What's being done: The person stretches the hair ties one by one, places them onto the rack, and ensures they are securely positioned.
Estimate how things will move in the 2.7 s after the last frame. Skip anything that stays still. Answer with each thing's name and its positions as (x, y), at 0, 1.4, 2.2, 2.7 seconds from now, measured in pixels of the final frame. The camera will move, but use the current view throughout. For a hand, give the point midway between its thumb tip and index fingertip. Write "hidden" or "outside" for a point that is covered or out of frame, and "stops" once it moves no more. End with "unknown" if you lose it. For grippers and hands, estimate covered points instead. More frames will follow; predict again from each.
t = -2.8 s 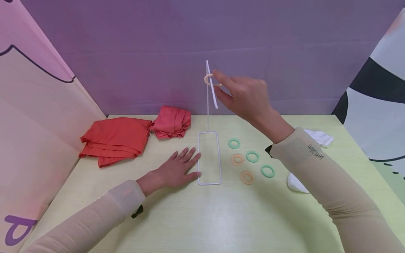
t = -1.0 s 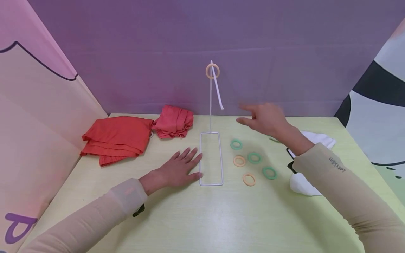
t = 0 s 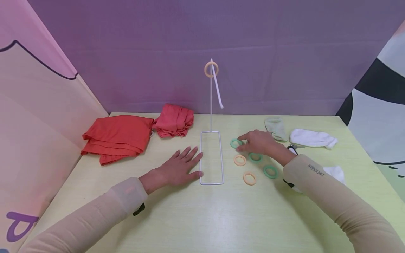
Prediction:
green hair tie: (237, 143) (238, 121) (220, 97) (217, 79)
right hand: (230, 144) (231, 122) (216, 97) (213, 80)

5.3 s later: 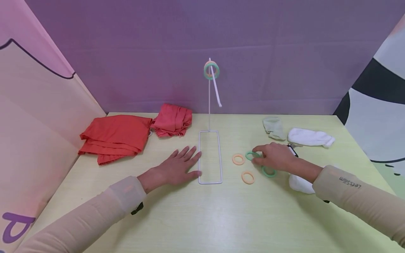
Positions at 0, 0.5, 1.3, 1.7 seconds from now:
green hair tie: (252, 155) (252, 143) (229, 117) (219, 94)
right hand: (246, 156) (246, 144) (224, 117) (216, 95)

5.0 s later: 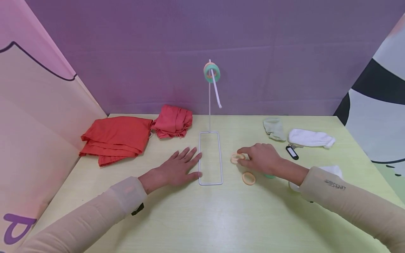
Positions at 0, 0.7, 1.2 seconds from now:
orange hair tie: (238, 157) (231, 118) (220, 89)
right hand: (231, 157) (225, 119) (215, 90)

